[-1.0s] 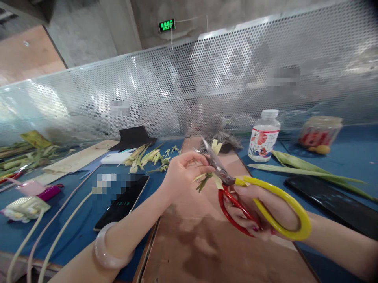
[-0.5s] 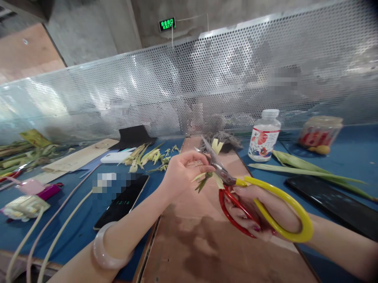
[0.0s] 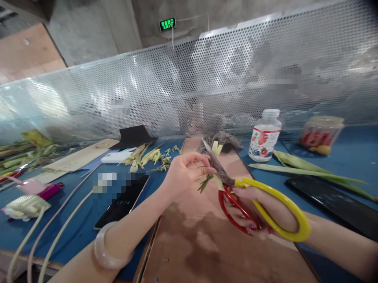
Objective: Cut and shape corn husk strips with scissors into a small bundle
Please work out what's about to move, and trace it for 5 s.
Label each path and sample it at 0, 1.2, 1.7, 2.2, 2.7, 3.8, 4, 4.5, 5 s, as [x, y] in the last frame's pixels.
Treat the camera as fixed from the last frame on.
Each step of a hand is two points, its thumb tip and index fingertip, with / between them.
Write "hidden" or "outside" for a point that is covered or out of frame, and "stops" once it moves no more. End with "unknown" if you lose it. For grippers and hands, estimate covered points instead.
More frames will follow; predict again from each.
scissors with red and yellow handles: [242, 190] [242, 188] [267, 164] [253, 167] [258, 162] [249, 175] [251, 177] [263, 175] [263, 177]
small woven corn husk bundle: [213, 176] [213, 182] [221, 199] [221, 199] [221, 190] [206, 161] [211, 166] [224, 183] [220, 185]
long pale corn husk strip: hidden hidden [197, 178] [208, 171] [218, 164] stops
left hand: [216, 172]/[209, 169] [217, 174]/[211, 172] [205, 163]/[201, 164] [220, 189]/[223, 185] [227, 196]/[219, 189] [205, 160]/[208, 161] [210, 166]/[210, 167] [225, 182]/[222, 176] [230, 190]/[222, 181]
right hand: [230, 190]/[241, 211] [229, 187]/[239, 207] [255, 155]/[254, 173] [241, 161]/[252, 161] [243, 159]/[251, 160] [235, 174]/[237, 173] [233, 179]/[241, 174] [236, 182]/[246, 171] [238, 177]/[249, 185]

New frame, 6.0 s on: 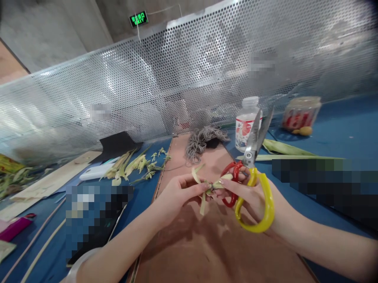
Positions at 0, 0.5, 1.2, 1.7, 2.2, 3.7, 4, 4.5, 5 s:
scissors with red and yellow handles: [251, 175] [241, 183] [248, 172] [240, 176] [233, 191] [232, 195] stops
small woven corn husk bundle: [209, 187] [191, 171] [209, 189] [184, 165] [178, 159] [191, 167] stops
left hand: [209, 186]/[212, 186] [190, 169]/[191, 171] [210, 190]/[206, 192] [184, 165]/[184, 164] [175, 162]/[174, 160] [187, 171]/[184, 168] stops
right hand: [219, 177]/[229, 179] [223, 180]/[229, 190] [222, 184]/[235, 172] [221, 177]/[226, 183] [216, 193]/[227, 195] [215, 199]/[227, 199] [217, 196]/[232, 201] [221, 199]/[236, 203] [219, 198]/[228, 204]

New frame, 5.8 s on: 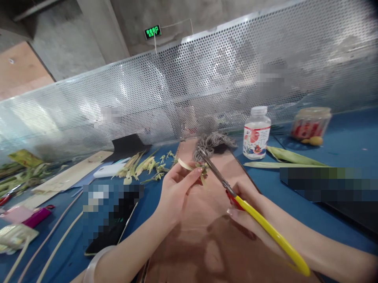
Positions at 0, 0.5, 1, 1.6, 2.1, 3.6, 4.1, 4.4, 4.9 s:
small woven corn husk bundle: [203, 170] [201, 168] [201, 169] [201, 170] [201, 169] [192, 158] [203, 166] stops
left hand: [199, 170]/[197, 166] [199, 171]/[196, 167] [199, 173]/[196, 169] [201, 173]/[197, 170] [199, 171]/[196, 168] [184, 161]/[180, 153] [196, 170]/[191, 160] stops
right hand: [225, 210]/[239, 210] [223, 211]/[242, 212] [223, 209]/[245, 212] [230, 212]/[248, 214] [227, 199]/[241, 208] [225, 199]/[232, 207] [225, 200]/[233, 206] [227, 198]/[232, 206] [227, 202]/[237, 207]

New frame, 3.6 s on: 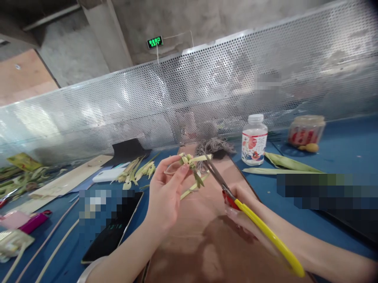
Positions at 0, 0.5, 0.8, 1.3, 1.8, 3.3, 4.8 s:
small woven corn husk bundle: [193, 164] [202, 172] [204, 173] [204, 173] [201, 172] [204, 174] [197, 167]
left hand: [185, 167]/[180, 159] [196, 176]/[191, 166] [198, 179]/[194, 169] [197, 179]/[193, 168] [196, 176]/[192, 165] [204, 179]/[202, 168] [197, 171]/[197, 169]
right hand: [224, 205]/[232, 213] [224, 206]/[232, 212] [226, 204]/[232, 212] [226, 208]/[236, 213] [226, 210]/[239, 218] [228, 195]/[235, 207] [225, 195]/[235, 207]

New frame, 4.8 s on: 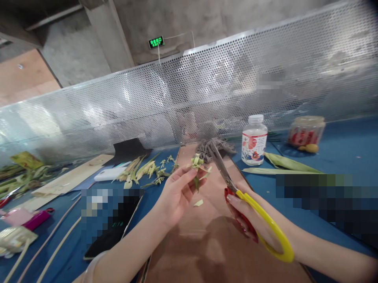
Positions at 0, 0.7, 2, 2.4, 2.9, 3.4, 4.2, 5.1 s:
scissors with red and yellow handles: [243, 200] [268, 194] [252, 190] [241, 201] [242, 205] [244, 207] [240, 209] [243, 211]
small woven corn husk bundle: [197, 166] [212, 183] [202, 172] [189, 164] [190, 165] [189, 165] [198, 175] [201, 176]
left hand: [196, 170]/[197, 168] [215, 189]/[212, 184] [201, 176]/[203, 172] [186, 168]/[188, 166] [189, 171]/[192, 166] [187, 171]/[189, 168] [198, 182]/[196, 178] [203, 186]/[200, 176]
right hand: [225, 194]/[234, 206] [231, 197]/[241, 186] [231, 185]/[241, 199] [223, 202]/[230, 203] [226, 208]/[231, 204] [226, 208]/[232, 205] [223, 211]/[231, 208] [225, 209]/[238, 215]

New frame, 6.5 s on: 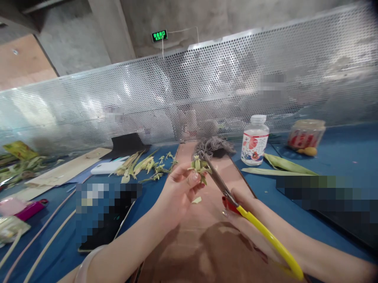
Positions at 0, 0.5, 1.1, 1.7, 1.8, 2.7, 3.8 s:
right hand: [222, 211]/[239, 220] [220, 213]/[237, 221] [222, 213]/[234, 222] [224, 206]/[229, 218] unknown

